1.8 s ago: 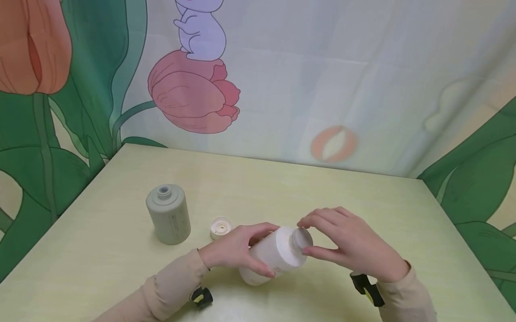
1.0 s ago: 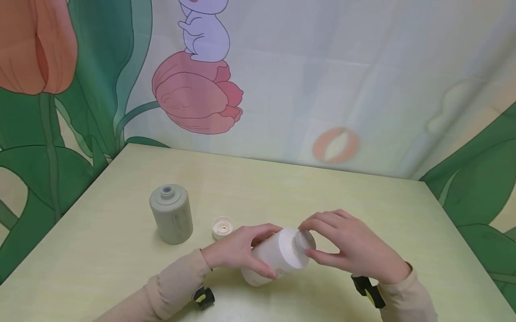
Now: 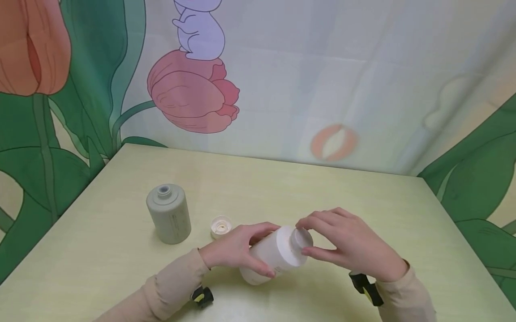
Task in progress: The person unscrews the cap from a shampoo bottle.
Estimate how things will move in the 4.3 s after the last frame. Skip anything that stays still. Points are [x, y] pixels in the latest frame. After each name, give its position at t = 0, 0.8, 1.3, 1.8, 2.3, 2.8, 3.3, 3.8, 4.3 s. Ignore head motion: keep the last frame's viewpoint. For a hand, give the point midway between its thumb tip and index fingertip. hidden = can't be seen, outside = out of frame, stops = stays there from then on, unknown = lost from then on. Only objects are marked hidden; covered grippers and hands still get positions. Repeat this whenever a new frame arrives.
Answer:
white shampoo bottle: [272, 255] [273, 255] [272, 255] [272, 254] [274, 255] [277, 248] [327, 226] [334, 225] [333, 225]
gray bottle cap: [302, 240] [302, 241] [302, 240] [303, 242] [311, 237] [344, 211] [377, 224] [374, 235] [370, 240]
left hand: [272, 242] [272, 242] [272, 242] [272, 241] [273, 241] [278, 235] [321, 215] [329, 213] [328, 213]
right hand: [289, 231] [289, 230] [289, 232] [289, 234] [299, 230] [327, 208] [354, 218] [352, 228] [347, 232]

